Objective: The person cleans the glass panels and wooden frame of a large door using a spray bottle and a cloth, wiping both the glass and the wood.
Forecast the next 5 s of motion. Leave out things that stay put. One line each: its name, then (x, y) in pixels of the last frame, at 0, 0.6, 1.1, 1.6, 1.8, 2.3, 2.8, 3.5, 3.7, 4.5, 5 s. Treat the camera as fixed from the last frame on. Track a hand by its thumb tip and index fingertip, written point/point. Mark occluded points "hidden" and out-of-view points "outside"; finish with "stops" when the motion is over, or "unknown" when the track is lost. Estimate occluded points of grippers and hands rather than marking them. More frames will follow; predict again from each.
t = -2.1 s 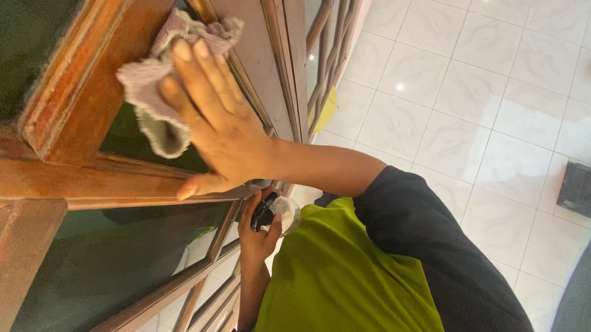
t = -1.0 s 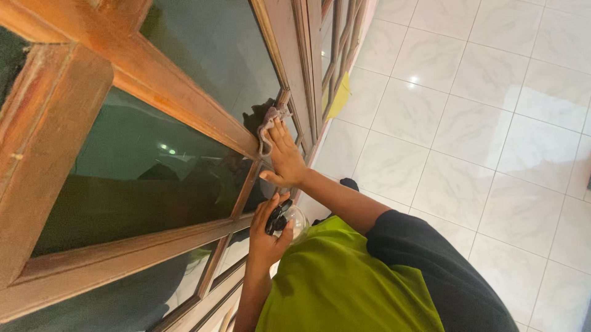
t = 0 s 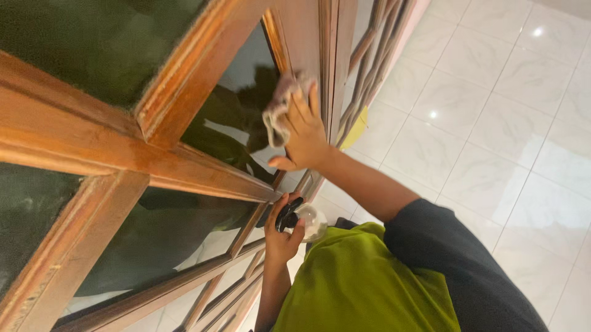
pink and pale green cloth: (282, 103) (266, 114) (127, 52) (142, 51) (159, 46) (59, 144) (190, 103) (283, 111) (257, 38) (268, 157) (278, 102)
clear spray bottle with black trigger: (301, 219) (265, 229) (261, 231) (262, 230) (260, 231) (264, 227) (258, 222) (258, 220) (257, 222) (254, 222) (258, 235)
left hand: (300, 219)/(285, 193) (264, 227)/(244, 207) (262, 231)/(240, 211) (263, 232)/(242, 209) (264, 233)/(243, 212) (269, 232)/(250, 209) (265, 227)/(244, 203) (262, 224)/(243, 200) (261, 226)/(243, 202) (259, 227)/(238, 203) (262, 238)/(240, 214)
right hand: (273, 163)/(269, 107) (252, 150)/(260, 112) (144, 108)/(141, 22) (143, 120)/(158, 23) (156, 131)/(176, 20) (133, 245)/(76, 170) (190, 175)/(189, 129) (266, 148)/(276, 109) (252, 94)/(257, 38) (262, 195)/(268, 163) (251, 144)/(271, 98)

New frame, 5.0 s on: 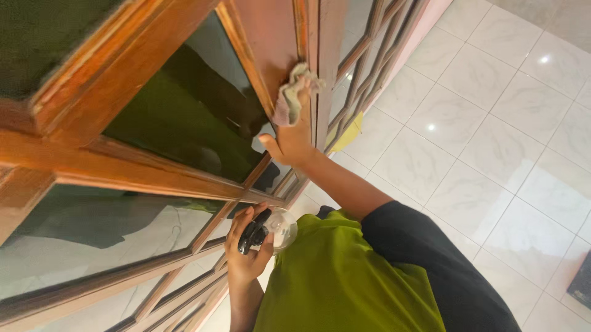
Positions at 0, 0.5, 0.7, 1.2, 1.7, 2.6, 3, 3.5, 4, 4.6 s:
pink and pale green cloth: (294, 92) (129, 50) (205, 107) (256, 141) (231, 70) (276, 110) (297, 89) (314, 97) (291, 124) (290, 145)
clear spray bottle with black trigger: (268, 230) (261, 231) (257, 229) (259, 229) (269, 229) (275, 225) (277, 225) (285, 219) (278, 212) (263, 218)
left hand: (271, 233)/(250, 208) (260, 233)/(235, 212) (257, 232)/(231, 209) (258, 232)/(234, 207) (269, 233)/(249, 208) (277, 228)/(262, 202) (283, 227)/(266, 203) (293, 222)/(283, 194) (284, 217)/(275, 187) (270, 222)/(258, 193)
right hand: (264, 136)/(286, 88) (145, 161)/(132, 60) (195, 178)/(199, 113) (241, 180)/(246, 142) (211, 152)/(223, 73) (245, 155)/(261, 111) (257, 142)/(277, 87) (292, 126)/(307, 96) (272, 165)/(286, 130) (294, 148)/(281, 143)

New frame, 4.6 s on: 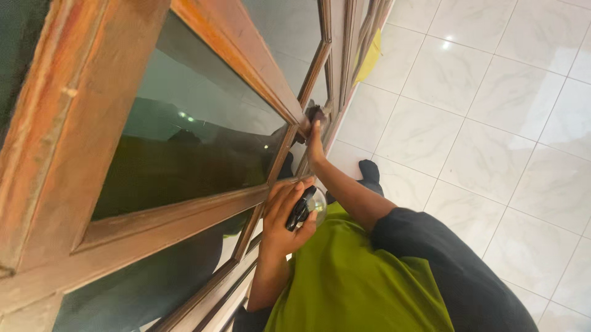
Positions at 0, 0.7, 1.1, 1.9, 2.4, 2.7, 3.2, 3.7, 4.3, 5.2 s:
pink and pale green cloth: (313, 118) (321, 117) (332, 62) (317, 120) (326, 37) (356, 60) (334, 123) (331, 106) (190, 57) (48, 169)
clear spray bottle with black trigger: (307, 207) (310, 213) (313, 210) (314, 213) (316, 218) (317, 218) (317, 220) (318, 231) (301, 273) (301, 286)
left hand: (313, 210)/(300, 182) (317, 216)/(306, 189) (319, 215)/(308, 185) (320, 218)/(309, 190) (321, 222)/(311, 195) (322, 223)/(312, 194) (321, 224)/(314, 195) (326, 233)/(312, 206) (311, 268)/(285, 255) (310, 277)/(281, 273)
right hand: (318, 120)/(303, 116) (336, 108)/(312, 105) (333, 88)/(319, 68) (329, 114)/(314, 109) (343, 83)/(343, 33) (339, 89)/(354, 60) (334, 118)/(320, 112) (308, 158)/(324, 115) (218, 181)/(213, 18) (146, 271)/(27, 218)

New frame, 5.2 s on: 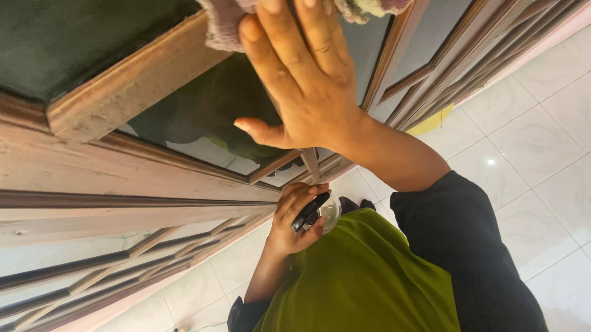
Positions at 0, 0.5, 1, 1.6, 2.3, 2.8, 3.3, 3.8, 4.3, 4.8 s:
pink and pale green cloth: (277, 11) (337, 117) (326, 104) (309, 82) (352, 101) (331, 93) (246, 64) (347, 41) (370, 115) (327, 128)
clear spray bottle with black trigger: (318, 212) (310, 212) (310, 212) (317, 215) (330, 215) (356, 209) (364, 212) (390, 212) (389, 223) (389, 228)
left hand: (322, 214)/(314, 189) (315, 216)/(306, 188) (315, 216)/(307, 191) (321, 216)/(303, 194) (334, 218)/(315, 196) (358, 211)/(342, 189) (365, 217)/(353, 192) (394, 215)/(385, 190) (395, 225)/(385, 197) (393, 229)/(384, 205)
right hand: (255, 119)/(252, 30) (306, 148)/(319, 119) (299, 64)/(316, 3) (288, 142)/(287, 98) (317, 151)/(328, 105) (320, 142)/(317, 109) (318, 106)/(301, 52) (372, 95)/(370, 31) (358, 152)/(357, 124) (326, 173)/(317, 144)

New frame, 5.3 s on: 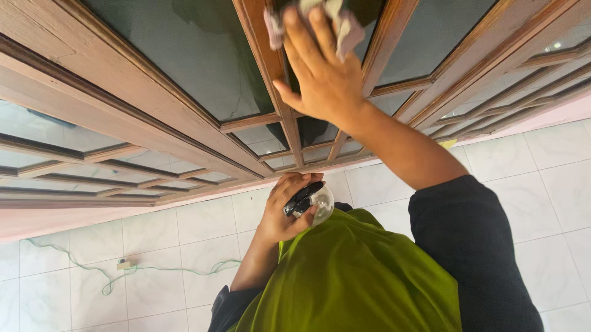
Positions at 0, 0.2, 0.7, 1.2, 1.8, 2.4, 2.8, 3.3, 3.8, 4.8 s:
pink and pale green cloth: (316, 20) (331, 15) (374, 2) (312, 28) outside (345, 110) (290, 139) (295, 65) (401, 63) (455, 16)
clear spray bottle with black trigger: (310, 201) (310, 199) (318, 193) (318, 192) (312, 195) (320, 198) (300, 207) (291, 214) (295, 196) (301, 196)
left hand: (313, 206)/(308, 178) (315, 203)/(308, 176) (325, 198)/(317, 170) (323, 197)/(315, 167) (316, 201)/(313, 169) (327, 204)/(325, 171) (308, 210)/(294, 182) (298, 218)/(283, 190) (298, 202)/(293, 170) (303, 200)/(304, 170)
right hand: (284, 88)/(291, 40) (280, 79)/(287, 18) (287, 76)/(295, 24) (282, 98)/(291, 48) (338, 54)/outside (317, 140)/(327, 115) (285, 165)/(277, 145) (253, 126)/(260, 71) (320, 110)/(372, 66) (380, 62)/outside

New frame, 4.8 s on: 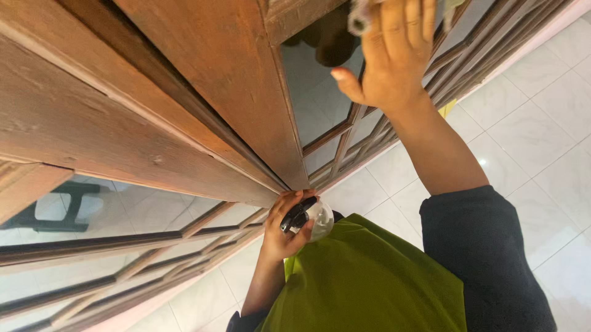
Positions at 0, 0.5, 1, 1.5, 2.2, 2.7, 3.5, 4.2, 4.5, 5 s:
pink and pale green cloth: (383, 11) (362, 103) (327, 151) (316, 141) (290, 172) (320, 149) (367, 113) (349, 132) (369, 151) (359, 152)
clear spray bottle with black trigger: (307, 217) (347, 210) (342, 225) (328, 229) (324, 243) (325, 246) (322, 239) (331, 227) (341, 226) (357, 219)
left hand: (310, 219)/(301, 192) (350, 212)/(341, 185) (345, 227)/(333, 203) (332, 232)/(316, 209) (328, 242)/(309, 220) (327, 246)/(305, 229) (323, 239)/(304, 219) (330, 238)/(325, 213) (337, 235)/(341, 205) (352, 228)/(364, 194)
right hand: (333, 72)/outside (331, 140)/(346, 110) (311, 183)/(308, 155) (292, 183)/(292, 148) (290, 198)/(277, 185) unknown

